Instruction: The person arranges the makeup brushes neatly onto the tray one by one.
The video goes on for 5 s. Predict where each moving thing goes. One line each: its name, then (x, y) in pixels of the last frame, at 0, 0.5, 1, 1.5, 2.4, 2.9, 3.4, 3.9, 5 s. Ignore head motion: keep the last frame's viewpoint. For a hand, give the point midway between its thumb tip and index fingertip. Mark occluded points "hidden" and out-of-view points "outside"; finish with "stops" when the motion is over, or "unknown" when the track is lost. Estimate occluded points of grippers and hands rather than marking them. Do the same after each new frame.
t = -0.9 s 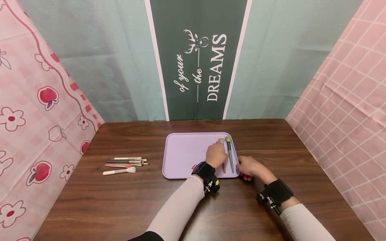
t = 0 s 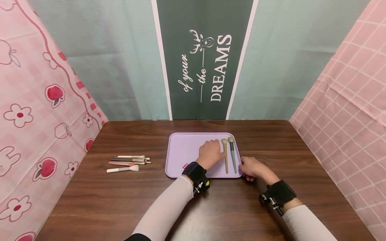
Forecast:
left hand: (224, 151) (216, 152) (208, 153) (191, 156) (163, 159) (145, 162) (132, 167) (129, 172) (128, 173)

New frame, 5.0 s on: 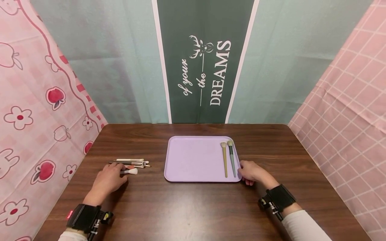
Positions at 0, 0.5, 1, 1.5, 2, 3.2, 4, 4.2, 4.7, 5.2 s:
white makeup brush: (123, 172) (124, 172) (126, 174) (134, 171) (141, 169) (160, 165) (175, 160) (178, 160) (187, 158) (197, 158)
left hand: (126, 176) (126, 176) (127, 177) (134, 174) (142, 172) (163, 166) (178, 161) (181, 160) (190, 160) (200, 158)

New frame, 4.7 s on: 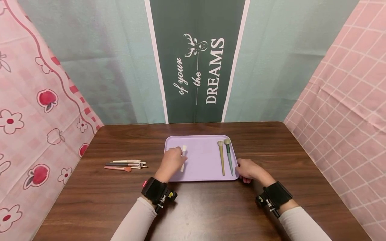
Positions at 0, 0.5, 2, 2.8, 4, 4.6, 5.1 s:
white makeup brush: (183, 158) (193, 157) (214, 157) stops
left hand: (187, 159) (197, 157) (218, 157) (220, 159) (216, 154) (204, 158) (190, 162)

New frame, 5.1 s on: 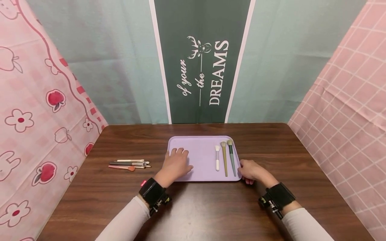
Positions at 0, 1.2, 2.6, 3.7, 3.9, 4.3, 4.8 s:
left hand: (193, 162) (155, 166) (134, 173) (127, 172) (127, 173) (127, 174) (131, 172)

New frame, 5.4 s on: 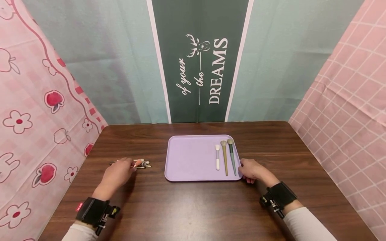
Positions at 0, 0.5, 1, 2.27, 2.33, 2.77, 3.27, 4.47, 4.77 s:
pink makeup brush: (132, 167) (140, 165) (147, 163) (167, 159) (168, 159) (175, 159) (182, 157) (195, 153) (199, 153)
left hand: (135, 170) (142, 167) (148, 164) (170, 160) (171, 160) (176, 158) (183, 158) (197, 153) (201, 152)

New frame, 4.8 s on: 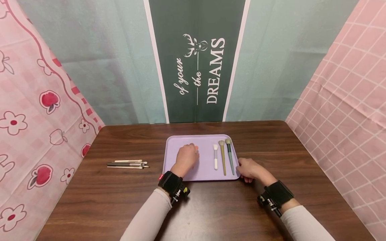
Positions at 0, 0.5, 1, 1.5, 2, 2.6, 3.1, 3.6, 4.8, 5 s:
pink makeup brush: (197, 153) (202, 153) (206, 153) (208, 160) (208, 164) (208, 164) (208, 158) stops
left hand: (199, 152) (204, 153) (208, 154) (212, 156) (212, 156) (213, 158) (210, 149) (200, 154) (171, 160) (165, 162)

